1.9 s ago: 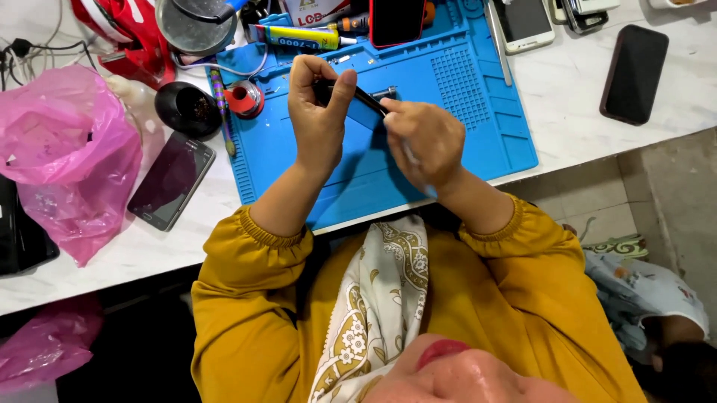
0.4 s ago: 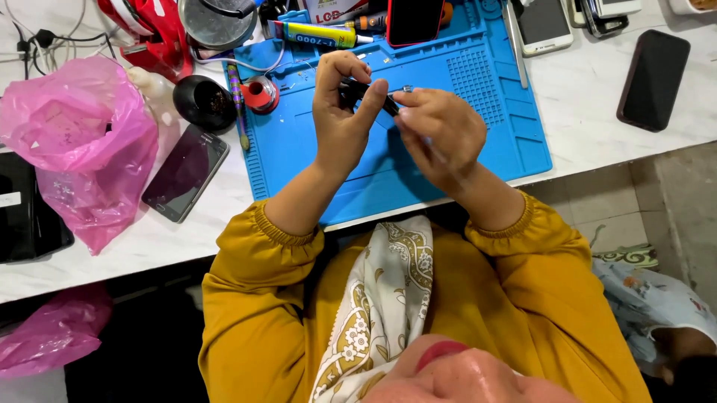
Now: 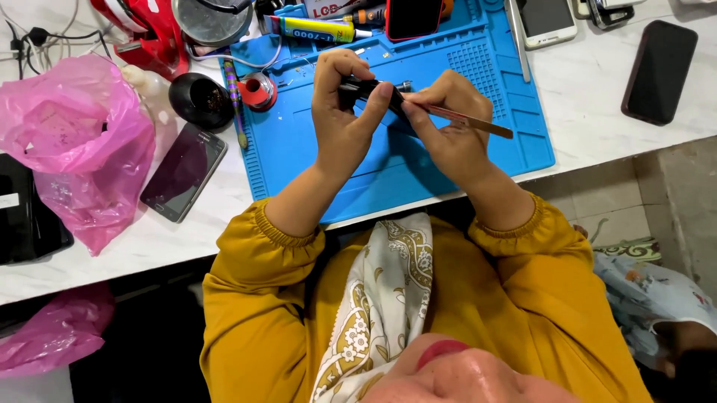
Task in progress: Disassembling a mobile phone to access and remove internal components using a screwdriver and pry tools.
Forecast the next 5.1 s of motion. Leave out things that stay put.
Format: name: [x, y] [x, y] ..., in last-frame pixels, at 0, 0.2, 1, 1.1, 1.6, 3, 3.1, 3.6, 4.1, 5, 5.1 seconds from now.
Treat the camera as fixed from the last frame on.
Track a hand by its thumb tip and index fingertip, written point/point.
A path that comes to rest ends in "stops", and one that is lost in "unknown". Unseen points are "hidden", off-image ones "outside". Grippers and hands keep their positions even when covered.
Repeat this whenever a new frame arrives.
black phone body: [375, 96] [380, 111] [342, 123] [342, 122] [360, 142] [375, 171] [376, 170] [375, 174] [374, 168] stops
black phone back cover: hidden [399, 90] [478, 112] [482, 121] [473, 109] stops
white phone battery: hidden hidden [340, 116] [340, 115] [356, 147] [376, 181] [376, 181] [375, 164] [368, 155] [474, 107] [488, 99]
flat metal pry tool with red label: [459, 118] [481, 99] [544, 71] [528, 67] [500, 72] [402, 232] [400, 230] [414, 198] [458, 186] [517, 89] [522, 89]
left hand: [385, 83]/[367, 81] [392, 93]/[378, 88] [325, 87]/[331, 80] [324, 84]/[329, 81] [347, 169]/[328, 172] [386, 221]/[361, 173] [385, 221]/[360, 172] [390, 221]/[352, 169] [366, 185]/[365, 168] [463, 122]/[466, 95] [478, 124]/[479, 101]
right hand: [407, 102]/[408, 104] [429, 82]/[433, 87] [497, 89]/[499, 84] [486, 90]/[487, 87] [457, 67]/[458, 66] [389, 229]/[390, 228] [387, 229]/[394, 233] [403, 188]/[405, 189] [440, 168]/[441, 166] [516, 102]/[514, 91] [518, 102]/[521, 91]

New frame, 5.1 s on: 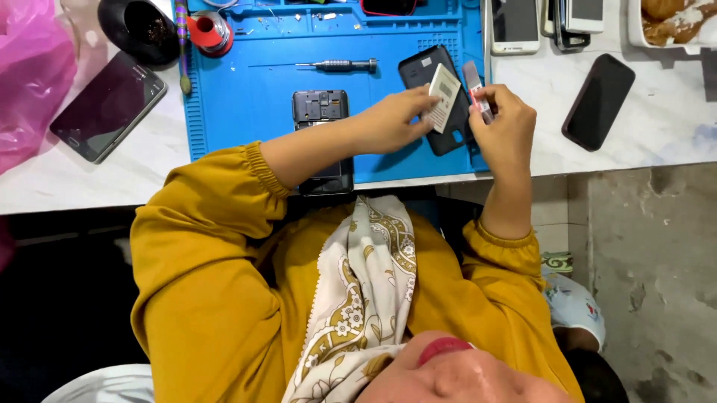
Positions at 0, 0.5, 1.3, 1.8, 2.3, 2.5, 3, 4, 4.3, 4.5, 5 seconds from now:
black phone body: [323, 140] [323, 140] [325, 141] [330, 135] [349, 127] [350, 128] [345, 115] [357, 56] [357, 52] stops
white phone battery: [443, 97] [419, 93] stops
flat metal pry tool with red label: [478, 95] [484, 69] [412, 16] [389, 28] [394, 33] [395, 35] [394, 37] [405, 51] stops
precision screwdriver: [339, 65] [348, 69] [269, 42] [261, 36] stops
left hand: [432, 121]/[438, 98] [320, 74]/[334, 65] [323, 133]/[321, 90] [326, 123]/[327, 91] [348, 132]/[353, 91] [348, 130]/[357, 102] [349, 86]/[359, 86] unknown
right hand: [473, 108]/[477, 97] [474, 86]/[480, 78] [399, 10]/[409, 14] [384, 36]/[399, 16] [390, 38]/[406, 22] [392, 39]/[406, 22] [392, 38]/[407, 26] [409, 26]/[406, 33] [406, 26]/[404, 29] [405, 31]/[409, 28] [400, 23]/[403, 29]

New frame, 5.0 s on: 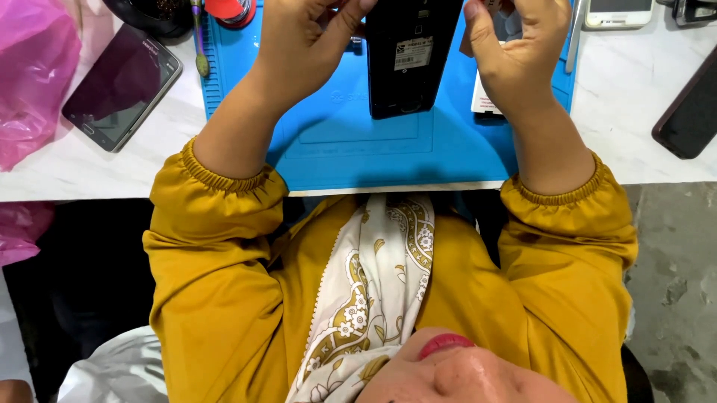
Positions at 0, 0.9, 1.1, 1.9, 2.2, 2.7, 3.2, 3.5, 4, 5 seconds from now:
black phone body: [410, 54] [416, 74] [420, 72] [416, 64] [416, 65] [407, 51] [405, 47] [400, 48] [401, 49] [412, 68]
flat metal pry tool with red label: [470, 31] hidden hidden [497, 103] [483, 111] [427, 130] [414, 118] [446, 131] [456, 113] [477, 146]
left hand: [365, 1]/[364, 7] [398, 59]/[405, 17] [408, 72]/outside [405, 45]/[382, 3] [404, 46]/outside [398, 35]/outside [402, 37]/outside [400, 48]/[378, 7] [401, 56]/[384, 2] [435, 96]/[404, 27]
right hand: outside/[470, 4] [439, 37]/[444, 5] [440, 33]/outside [452, 83]/[469, 80] [437, 86]/[456, 89] [420, 84]/[417, 99] [411, 80]/[412, 98] [425, 75]/[422, 85] [420, 72]/[426, 80] [448, 119]/[454, 117]

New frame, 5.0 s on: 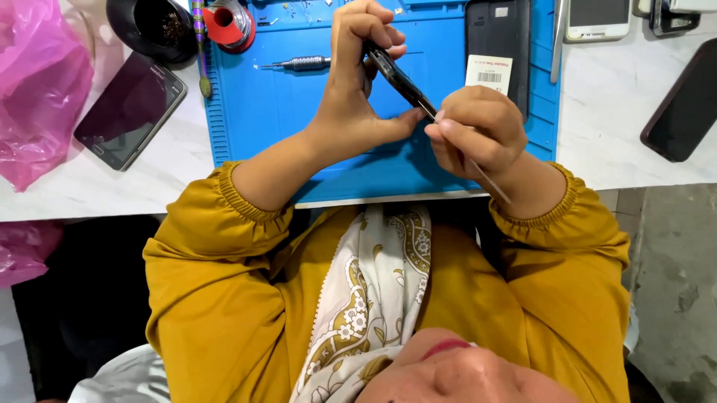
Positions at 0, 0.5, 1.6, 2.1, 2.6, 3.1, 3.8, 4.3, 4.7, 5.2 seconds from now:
black phone body: [400, 83] [396, 79] [396, 86] [394, 86] [399, 78] [428, 97] outside [423, 105] [397, 117] [385, 115]
flat metal pry tool with red label: [465, 153] [475, 138] [429, 162] [460, 145] [399, 182] [409, 182] [424, 182] [470, 36] [464, 27] [451, 14]
precision screwdriver: [304, 64] [304, 64] [304, 64] [304, 64] [304, 64] [304, 64] [304, 64] [304, 64] [304, 64] [328, 55]
left hand: [424, 109]/[390, 47] [418, 103]/[389, 46] [424, 98]/[381, 58] [426, 106]/[388, 63] [400, 155]/[423, 12] [418, 135]/[398, 58] [325, 25]/outside [412, 136]/[408, 158] [383, 138]/[375, 124] [318, 57]/[312, 48]
right hand: [436, 129]/[441, 127] [431, 114]/[447, 118] [424, 126]/[424, 132] [418, 112]/[424, 119] [379, 137]/[389, 149] [383, 168]/[374, 163] [399, 159]/[387, 160] [470, 47]/[480, 12] [471, 34]/[482, 7] [407, 77]/[413, 53]

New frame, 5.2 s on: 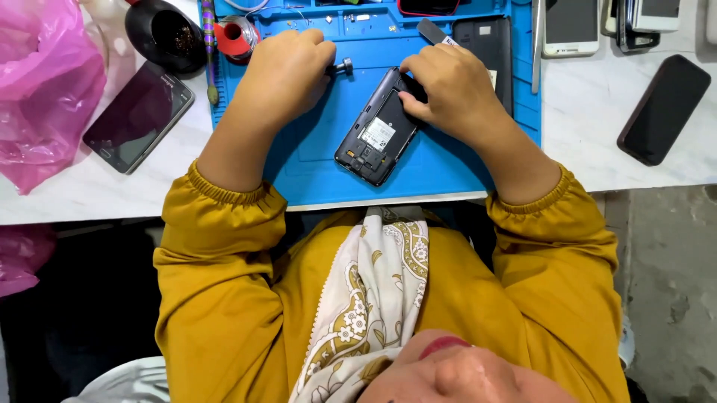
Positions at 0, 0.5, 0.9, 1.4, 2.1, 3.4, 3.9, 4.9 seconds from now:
black phone body: [381, 128] [386, 116] [386, 116] [393, 101] [393, 97] stops
flat metal pry tool with red label: [439, 37] [424, 37] [439, 43] [453, 54] stops
precision screwdriver: [330, 68] [379, 52] [410, 80] [368, 128] [353, 135] [348, 126] [351, 129] [351, 122]
left hand: [319, 75]/[314, 67] [397, 69]/[381, 57] [392, 75]/[380, 71] [335, 119]/[350, 117] [338, 114]/[351, 114] [344, 120]/[348, 106] [348, 116]/[349, 109] [342, 119]/[345, 111]
right hand: [401, 93]/[406, 71] [393, 87]/[403, 47] [393, 103]/[432, 37] [365, 150]/[379, 120] [353, 147]/[359, 129] [352, 148]/[353, 117] [359, 141]/[355, 119] [352, 143]/[353, 112]

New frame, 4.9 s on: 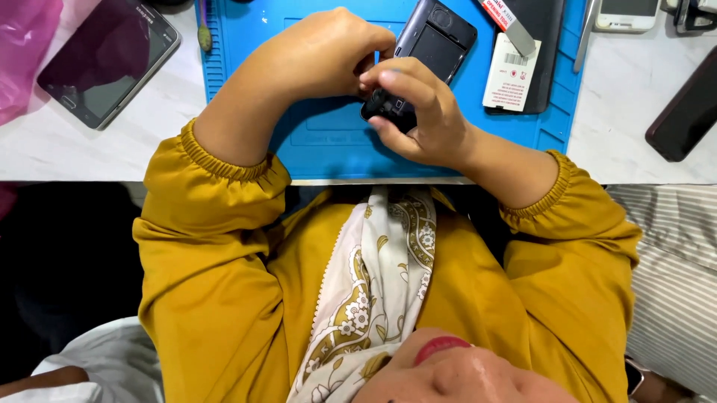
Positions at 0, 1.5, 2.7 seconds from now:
black phone body: [423, 60] [425, 80] [400, 71]
precision screwdriver: [379, 92] [564, 36] [471, 126]
left hand: [357, 86]/[362, 77] [380, 141]/[395, 105] [398, 151]/[396, 105]
right hand: [373, 116]/[383, 79] [528, 44]/[618, 12] [450, 131]/[493, 117]

